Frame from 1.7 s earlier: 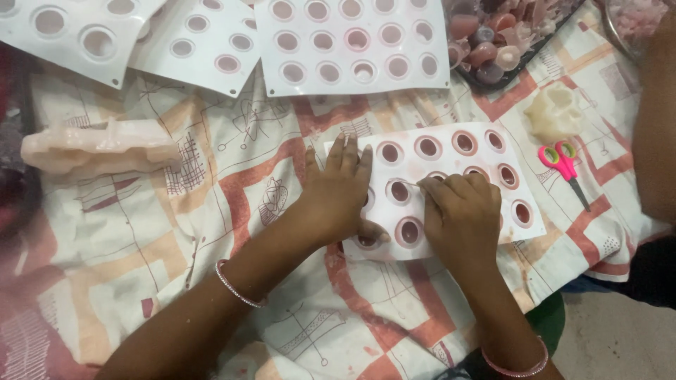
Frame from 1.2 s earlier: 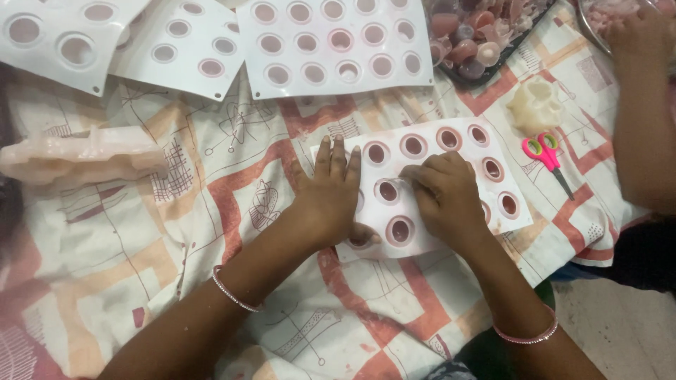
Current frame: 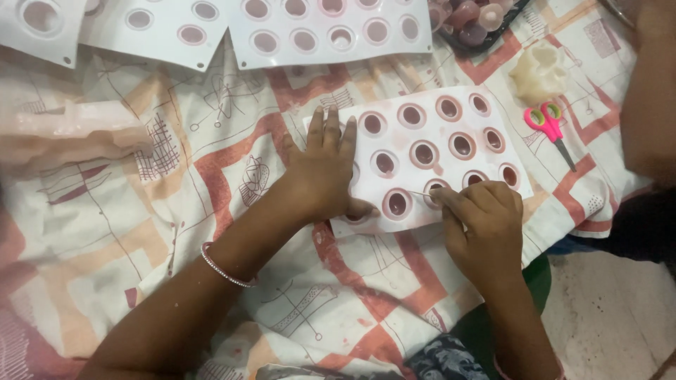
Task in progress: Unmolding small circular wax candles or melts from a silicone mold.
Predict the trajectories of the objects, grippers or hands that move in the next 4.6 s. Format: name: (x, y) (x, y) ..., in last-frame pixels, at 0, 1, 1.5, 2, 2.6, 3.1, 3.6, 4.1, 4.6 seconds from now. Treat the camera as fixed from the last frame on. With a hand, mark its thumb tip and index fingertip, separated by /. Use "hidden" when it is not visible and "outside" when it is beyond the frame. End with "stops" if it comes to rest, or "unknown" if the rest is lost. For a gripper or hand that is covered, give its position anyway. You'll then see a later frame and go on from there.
thin pick tool: (419, 194) (417, 190) (411, 184) (414, 186) (415, 190) (405, 192) (398, 199) (408, 195) (418, 190)
right hand: (444, 207)/(435, 192) (441, 194)/(431, 184) (424, 188)/(419, 184) (441, 187)/(425, 178) (433, 198)/(430, 186) (425, 201)/(415, 185) (421, 205)/(406, 192) (431, 220)/(411, 207) (449, 191)/(437, 187)

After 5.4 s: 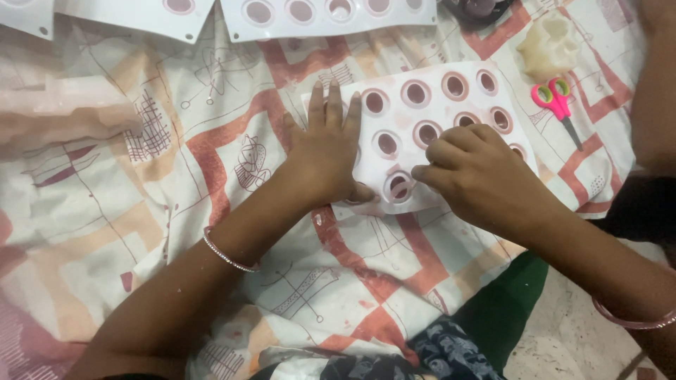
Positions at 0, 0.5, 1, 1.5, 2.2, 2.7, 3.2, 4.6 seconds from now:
thin pick tool: (412, 182) (415, 186) (420, 187) (425, 188) (429, 130) (398, 98) (407, 93) (409, 77)
left hand: (369, 206)/(351, 96) (368, 207)/(353, 97) (370, 208)/(354, 96) (370, 208)/(353, 97) (387, 154)/(348, 71) (376, 131)/(352, 85) (371, 132)/(348, 88) (369, 128)/(358, 83)
right hand: (435, 179)/(417, 171) (440, 190)/(425, 181) (434, 188)/(418, 178) (452, 195)/(443, 182) (449, 138)/(447, 126) (418, 103)/(415, 91) (425, 97)/(426, 88) (421, 86)/(419, 75)

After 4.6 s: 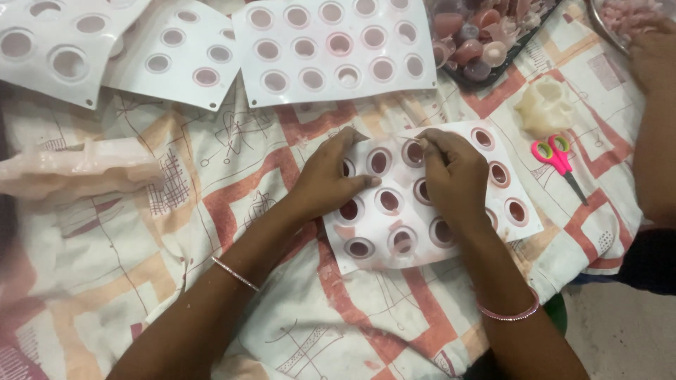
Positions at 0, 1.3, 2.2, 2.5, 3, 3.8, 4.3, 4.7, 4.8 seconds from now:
thin pick tool: (410, 138) (398, 155) (394, 151) (396, 148) (387, 146) hidden hidden hidden hidden
right hand: (421, 146)/(419, 137) (412, 162)/(410, 155) (410, 151)/(407, 144) (410, 148)/(405, 144) (407, 150)/(400, 139) (399, 157)/(383, 145) (393, 162)/(375, 153) (393, 175)/(374, 169) (396, 176)/(377, 169)

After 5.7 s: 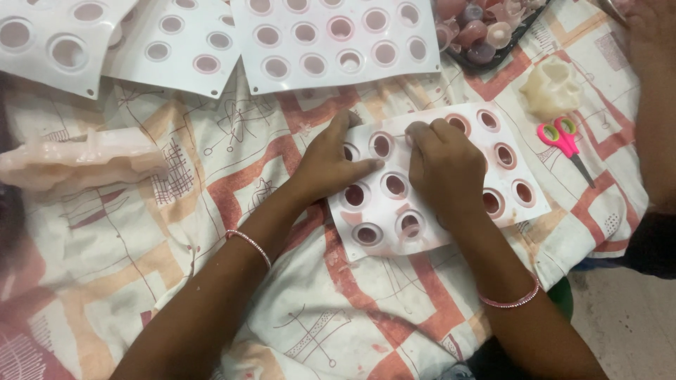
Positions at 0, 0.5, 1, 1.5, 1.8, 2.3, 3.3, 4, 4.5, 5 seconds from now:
thin pick tool: (400, 136) (396, 136) (394, 134) (386, 131) (397, 132) (416, 135) (434, 119) (426, 123) (427, 121) (429, 118)
right hand: (413, 139)/(411, 135) (416, 140)/(406, 133) (410, 135)/(405, 128) (403, 132)/(395, 122) (395, 142)/(384, 131) (431, 143)/(422, 134) (448, 122)/(442, 116) (440, 120)/(437, 117) (440, 121)/(437, 115) (446, 120)/(440, 116)

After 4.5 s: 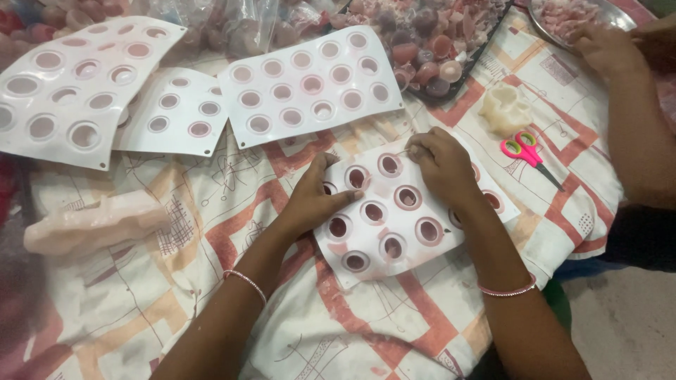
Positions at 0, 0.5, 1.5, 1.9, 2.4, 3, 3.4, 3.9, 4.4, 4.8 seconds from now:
thin pick tool: (402, 153) (404, 151) (397, 150) (398, 151) (401, 154) (405, 166) (408, 174) (397, 178) (443, 155) (442, 152)
right hand: (413, 152)/(411, 147) (418, 150)/(413, 148) (411, 150)/(406, 144) (401, 161)/(395, 154) (419, 156)/(408, 149) (419, 163)/(409, 161) (421, 175)/(415, 171) (411, 183)/(406, 177) (454, 157)/(450, 151) (459, 155)/(450, 147)

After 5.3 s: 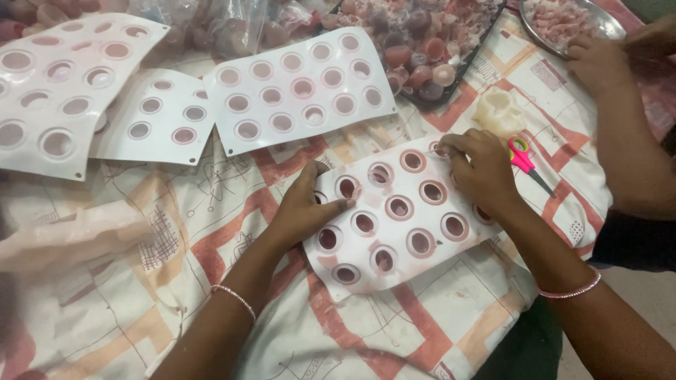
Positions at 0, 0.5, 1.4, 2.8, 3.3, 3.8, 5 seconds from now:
left hand: (352, 205)/(331, 174) (351, 206)/(332, 176) (421, 174)/(387, 150) (420, 181)/(392, 149) (421, 182)/(390, 151) (417, 181)/(390, 150) (407, 185)/(395, 152)
right hand: (453, 153)/(442, 148) (443, 152)/(438, 145) (439, 146)/(435, 142) (442, 149)/(437, 143) (437, 152)/(433, 147) (439, 155)/(433, 150) (434, 151)/(429, 153)

